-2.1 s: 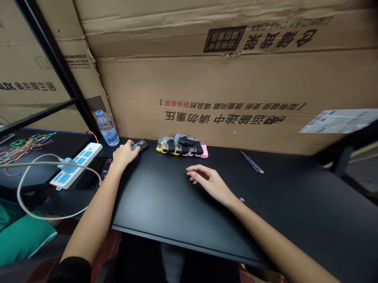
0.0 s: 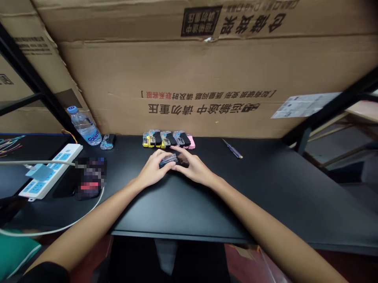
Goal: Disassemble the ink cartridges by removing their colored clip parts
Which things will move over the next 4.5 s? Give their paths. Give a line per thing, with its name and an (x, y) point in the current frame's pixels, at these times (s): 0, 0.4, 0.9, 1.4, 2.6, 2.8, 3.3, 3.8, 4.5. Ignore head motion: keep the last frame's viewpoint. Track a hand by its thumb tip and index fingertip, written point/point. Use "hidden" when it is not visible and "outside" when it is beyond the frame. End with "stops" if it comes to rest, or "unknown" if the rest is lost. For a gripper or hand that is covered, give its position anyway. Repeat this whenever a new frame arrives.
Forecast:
clear ink cartridge with red insert: (169, 160) (170, 162) (167, 166) (161, 164) (163, 169) (165, 170) (165, 171) (164, 169) (164, 167)
black plastic clip: (182, 160) (183, 164) (179, 171) (174, 169) (176, 175) (179, 177) (180, 176) (179, 175) (176, 172)
purple screwdriver: (233, 149) (233, 149) (232, 149) (203, 143) (196, 161) (194, 162) (196, 163) (194, 158) (192, 165)
left hand: (173, 162)/(174, 157) (164, 158)/(162, 156) (163, 159)/(171, 158) (162, 165)/(167, 158) (173, 179)/(166, 169) (174, 182)/(168, 171) (175, 182)/(168, 171) (175, 179)/(168, 169) (175, 178)/(167, 168)
right hand: (172, 166)/(169, 147) (177, 170)/(171, 154) (230, 153)/(236, 144) (202, 144)/(197, 134) (187, 155)/(189, 163) (186, 152)/(184, 166) (185, 153)/(182, 170) (190, 143)/(188, 160) (184, 151)/(181, 170)

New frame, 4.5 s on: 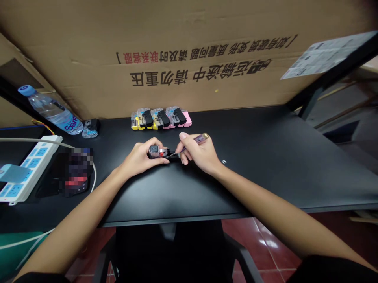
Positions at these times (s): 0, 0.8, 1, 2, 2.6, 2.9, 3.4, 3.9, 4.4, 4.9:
clear ink cartridge with red insert: (157, 152) (156, 151) (155, 151) (160, 152) (151, 143) (150, 142) (150, 143) (150, 143) (134, 133) (133, 133)
black plastic clip: (171, 155) (167, 152) (169, 154) (171, 148) (165, 143) (165, 142) (164, 142) (164, 142) (152, 128) (153, 129)
purple screwdriver: (189, 146) (187, 147) (187, 151) (186, 142) (192, 140) (190, 143) (186, 144) (185, 144) (179, 136) (179, 136)
left hand: (171, 162)/(161, 152) (167, 159)/(165, 145) (167, 159)/(165, 149) (166, 156)/(168, 146) (163, 149)/(158, 140) (162, 148)/(157, 139) (163, 148)/(158, 141) (162, 148)/(158, 141) (149, 132)/(142, 128) (150, 130)/(142, 129)
right hand: (178, 131)/(176, 152) (173, 137)/(171, 154) (174, 143)/(171, 161) (178, 129)/(176, 145) (178, 129)/(177, 146) (177, 136)/(173, 148) (175, 139)/(172, 149) (175, 139)/(172, 149) (173, 137)/(170, 134) (173, 138)/(170, 138)

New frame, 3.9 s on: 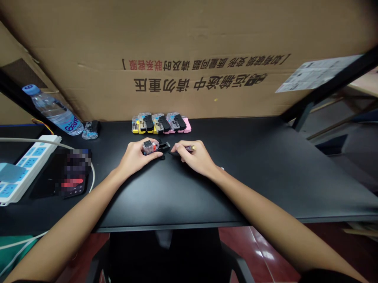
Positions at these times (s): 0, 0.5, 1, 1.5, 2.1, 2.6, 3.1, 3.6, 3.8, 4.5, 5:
clear ink cartridge with red insert: (150, 147) (135, 136) (134, 136) (135, 137) (136, 138) (137, 138) (153, 151) (153, 152) (153, 152) (154, 148) (154, 148)
black plastic clip: (164, 147) (153, 132) (154, 134) (155, 134) (155, 135) (157, 136) (168, 154) stops
purple screwdriver: (185, 149) (179, 142) (179, 142) (176, 151) (191, 141) (199, 136) (200, 137) (201, 135) (207, 132) (214, 128) (214, 127)
left hand: (162, 153)/(158, 145) (151, 136)/(144, 132) (151, 135)/(143, 133) (152, 136)/(144, 133) (153, 137)/(145, 134) (153, 138)/(147, 135) (165, 157)/(161, 151) (164, 158)/(162, 152) (164, 158)/(161, 152) (160, 153)/(155, 130) (159, 152)/(154, 129)
right hand: (175, 145)/(172, 154) (173, 142)/(170, 139) (174, 143)/(170, 143) (171, 151)/(167, 154) (186, 140)/(182, 144) (196, 136)/(194, 141) (195, 137)/(196, 144) (194, 135)/(195, 142) (202, 131)/(202, 137) (208, 129)/(206, 135) (209, 127)/(208, 133)

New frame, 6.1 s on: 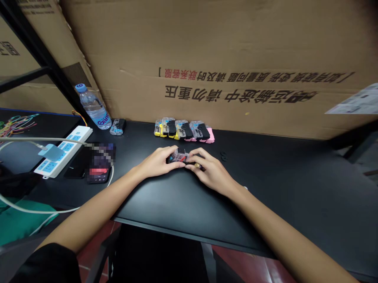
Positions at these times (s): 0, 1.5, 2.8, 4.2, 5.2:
clear ink cartridge with red insert: (177, 158) (181, 160) (175, 156) (150, 139) (147, 129)
black plastic clip: (188, 160) (196, 165) hidden (237, 146) (237, 146)
purple screwdriver: (197, 164) (202, 166) hidden (205, 144) (224, 151)
left hand: (186, 165)/(178, 159) (184, 164)/(184, 160) (180, 159)/(180, 143) (157, 143)/(153, 141) (159, 147)/(159, 140)

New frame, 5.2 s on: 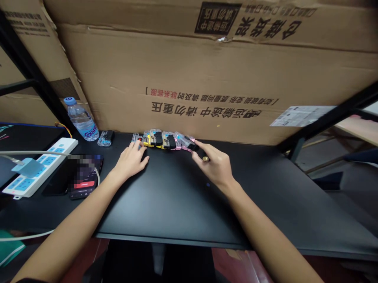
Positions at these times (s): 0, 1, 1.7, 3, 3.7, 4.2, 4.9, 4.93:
purple screwdriver: (204, 157) (193, 168) (189, 170) (195, 165) (194, 167) (192, 166) (194, 172) (194, 172)
clear ink cartridge with black clip: (187, 142) (175, 162) (167, 162) (165, 172) stops
left hand: (148, 156)/(147, 150) (166, 163)/(167, 156) (167, 163)/(166, 156) (174, 184)/(172, 172) (174, 186)/(173, 174) (174, 185)/(173, 173) stops
right hand: (194, 150)/(192, 141) (180, 168)/(177, 163) (181, 174)/(180, 174) (184, 156)/(186, 169) (183, 158)/(189, 173) (184, 154)/(184, 167) (183, 162)/(185, 175) (183, 163)/(185, 175)

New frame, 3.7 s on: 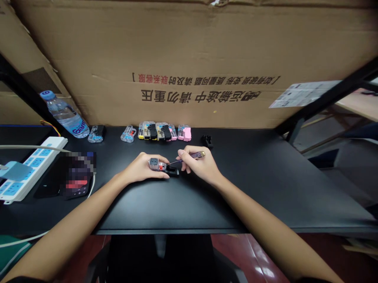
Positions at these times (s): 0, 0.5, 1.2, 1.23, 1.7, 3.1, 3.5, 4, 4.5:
purple screwdriver: (188, 158) (187, 157) (188, 163) (189, 163) (188, 163) (185, 164) (195, 160) (178, 166) (188, 158)
clear ink cartridge with black clip: (161, 166) (161, 167) (160, 165) (160, 165) (159, 165) (160, 164) (158, 162) stops
left hand: (170, 178)/(169, 166) (169, 178)/(169, 164) (168, 177)/(167, 163) (168, 177)/(167, 163) (167, 176)/(167, 163) (169, 175)/(169, 162) (168, 172)/(167, 158) (166, 166)/(166, 155) (165, 168)/(165, 158)
right hand: (176, 150)/(184, 164) (177, 145)/(179, 159) (176, 154)/(180, 166) (176, 154)/(180, 167) (174, 159)/(178, 170) (172, 158)/(179, 171) (182, 149)/(182, 165) (168, 165)/(168, 166) (177, 159)/(179, 160)

